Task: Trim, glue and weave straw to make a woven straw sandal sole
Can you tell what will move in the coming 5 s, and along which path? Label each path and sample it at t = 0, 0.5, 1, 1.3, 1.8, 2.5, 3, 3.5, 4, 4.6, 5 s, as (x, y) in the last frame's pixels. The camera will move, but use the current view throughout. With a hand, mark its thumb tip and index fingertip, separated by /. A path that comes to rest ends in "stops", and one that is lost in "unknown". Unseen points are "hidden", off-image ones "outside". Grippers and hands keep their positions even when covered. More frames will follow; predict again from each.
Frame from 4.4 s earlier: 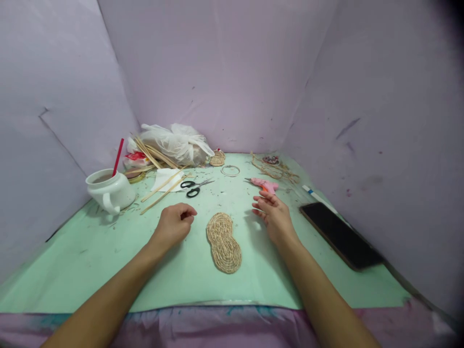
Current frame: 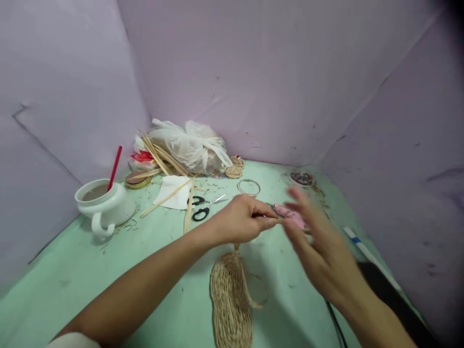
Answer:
twisted straw cord: (241, 263) (280, 182) (278, 167) (240, 194) (237, 196) (238, 204) (258, 173) (241, 213) (237, 220) (240, 218) (242, 207)
left hand: (276, 222)/(276, 232) (226, 198)/(221, 203) (205, 182)/(206, 187) (220, 185)/(216, 196) (229, 190)/(236, 194) (224, 194)/(218, 176) (211, 192)/(195, 200) (236, 218)/(229, 226) (221, 223)/(217, 229) (232, 220)/(230, 214) (230, 209)/(232, 200)
right hand: (290, 222)/(292, 192) (332, 166)/(355, 177) (350, 154)/(380, 153) (317, 172)/(317, 176) (246, 200)/(237, 206) (259, 208)/(256, 215) (324, 158)/(313, 162) (244, 213)/(231, 204) (257, 217)/(259, 229) (247, 221)/(249, 228) (250, 211)/(251, 220)

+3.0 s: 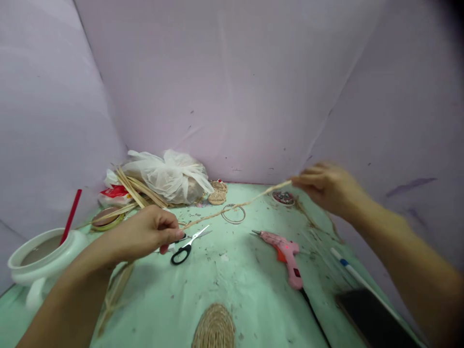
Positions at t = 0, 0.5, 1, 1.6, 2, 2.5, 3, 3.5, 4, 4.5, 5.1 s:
twisted straw cord: (236, 206) (222, 254) (220, 261) (222, 259) (223, 246) (217, 293) (225, 272) (231, 269) (227, 258) (222, 266) (227, 267)
left hand: (186, 234)/(167, 247) (217, 262)/(209, 273) (201, 269)/(198, 277) (212, 265)/(212, 255) (209, 251)/(211, 239) (205, 302)/(200, 316) (212, 255)/(201, 264) (225, 267)/(217, 281) (206, 235)/(209, 249) (217, 268)/(216, 275) (218, 270)/(225, 271)
right hand: (296, 184)/(288, 188) (224, 255)/(211, 244) (241, 254)/(245, 269) (231, 262)/(233, 271) (232, 250)/(234, 260) (226, 271)/(224, 279) (240, 282)/(242, 290) (241, 269)/(233, 265) (232, 260)/(235, 271) (226, 270)/(223, 276) (234, 270)/(235, 273)

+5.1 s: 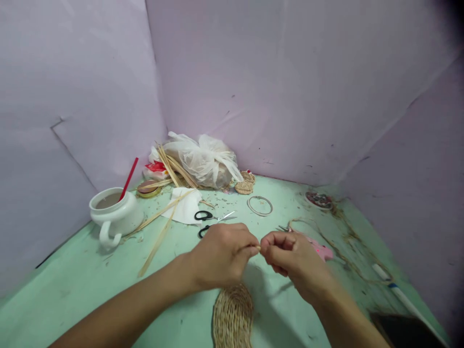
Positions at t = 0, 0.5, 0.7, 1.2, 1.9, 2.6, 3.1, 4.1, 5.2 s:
twisted straw cord: (260, 248) (387, 226) (387, 237) (390, 223) (388, 228) (323, 245) (281, 243) (277, 237) (293, 261)
black-handled scissors: (210, 221) (216, 220) (211, 219) (199, 213) stops
thin roll of white tape: (260, 205) (260, 205) (260, 205) (260, 205) (261, 202) (263, 218) (255, 214) (249, 213) (240, 267)
left hand: (251, 248)/(257, 251) (212, 224)/(214, 224) (205, 222)/(204, 222) (253, 209)/(259, 212) (270, 210)/(266, 203) (250, 229)/(250, 237) (250, 232)/(250, 240) (243, 226)/(245, 233) (225, 250)/(222, 255)
right hand: (267, 252)/(267, 255) (380, 217)/(378, 225) (381, 216)/(378, 223) (386, 213)/(381, 224) (381, 211)/(379, 222) (310, 218)/(304, 224) (278, 243)/(281, 249) (280, 238)/(280, 245) (276, 230)/(279, 243)

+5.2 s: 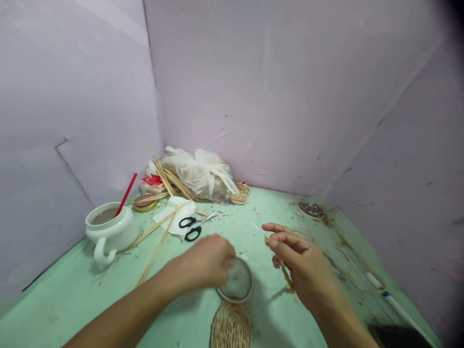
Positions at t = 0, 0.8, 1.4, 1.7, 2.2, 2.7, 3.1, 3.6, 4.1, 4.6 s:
twisted straw cord: (284, 271) (280, 254) (270, 257) (267, 258) (268, 260) (293, 264) (302, 259) (260, 239) (255, 244) (254, 243)
black-handled scissors: (196, 226) (209, 210) (260, 258) (257, 259) (245, 237) (202, 218) (190, 227) stops
thin roll of white tape: (235, 279) (242, 277) (242, 277) (242, 277) (242, 277) (242, 277) (251, 276) (251, 232) (247, 231) (240, 232)
left hand: (220, 263)/(218, 269) (216, 213)/(213, 206) (255, 276)/(260, 264) (252, 279)/(257, 274) (240, 250)/(237, 255) (196, 236)/(199, 240) (218, 288)/(224, 298) (225, 251)/(224, 253) (241, 249)/(220, 258) (241, 252)/(231, 266)
right hand: (268, 240)/(271, 254) (278, 226)/(273, 225) (274, 231)/(274, 244) (265, 236)/(265, 245) (266, 235)/(265, 241) (287, 230)/(286, 231) (299, 228)/(299, 230) (263, 244)/(264, 252) (257, 246)/(259, 254) (256, 246)/(256, 252)

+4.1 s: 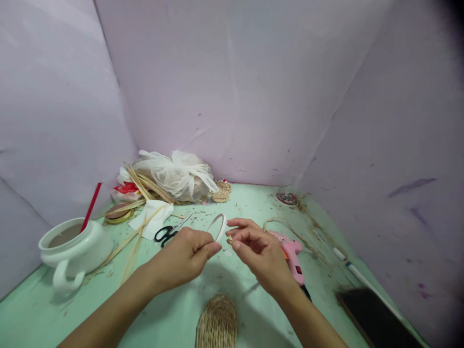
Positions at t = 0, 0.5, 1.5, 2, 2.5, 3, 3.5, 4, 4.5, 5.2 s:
twisted straw cord: (231, 241) (230, 240) (233, 271) (237, 260) (233, 262) (237, 256) (229, 244) stops
thin roll of white tape: (216, 230) (213, 232) (224, 244) (173, 220) stops
left hand: (219, 248)/(198, 261) (219, 251)/(209, 266) (213, 239)/(213, 251) (203, 230)/(211, 228) (220, 243)/(224, 248) (209, 242)/(209, 250) (227, 244)/(219, 252) (227, 244)/(219, 251) (226, 245)/(216, 247) (227, 246)/(227, 256)
right hand: (233, 243)/(234, 251) (232, 242)/(232, 249) (227, 260)/(237, 268) (227, 244)/(232, 252) (228, 251)/(231, 257) (229, 239)/(229, 245) (230, 246)/(226, 249) (231, 247)/(225, 249) (229, 246)/(224, 250) (235, 243)/(228, 247)

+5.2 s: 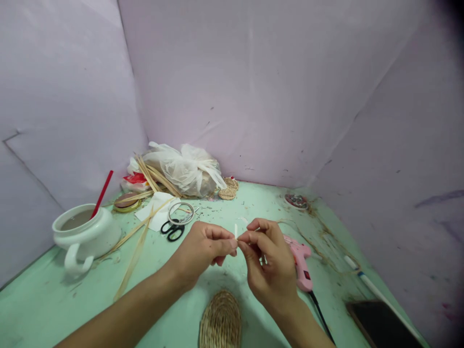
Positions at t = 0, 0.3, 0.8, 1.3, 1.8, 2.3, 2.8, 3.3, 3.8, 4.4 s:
twisted straw cord: (238, 243) (235, 243) (239, 244) (248, 251) (239, 243) (227, 240) (236, 245) (237, 239) stops
small piece of white tape: (236, 233) (233, 240) (235, 239) (237, 238) (237, 242) (226, 239) (233, 241) (236, 236) stops
left hand: (238, 244)/(238, 254) (232, 244)/(234, 256) (241, 248)/(238, 262) (234, 247)/(235, 260) (233, 242)/(233, 254) (225, 237)/(228, 245) (236, 238)/(230, 252) (236, 242)/(235, 250) (234, 244)/(234, 249) (235, 243)/(230, 249)
right hand: (247, 242)/(238, 245) (241, 243)/(238, 241) (239, 242)/(238, 246) (247, 238)/(238, 238) (241, 237)/(241, 245) (241, 262)/(228, 248) (236, 244)/(232, 249) (236, 239)/(231, 239) (241, 241)/(233, 244) (243, 240)/(234, 245)

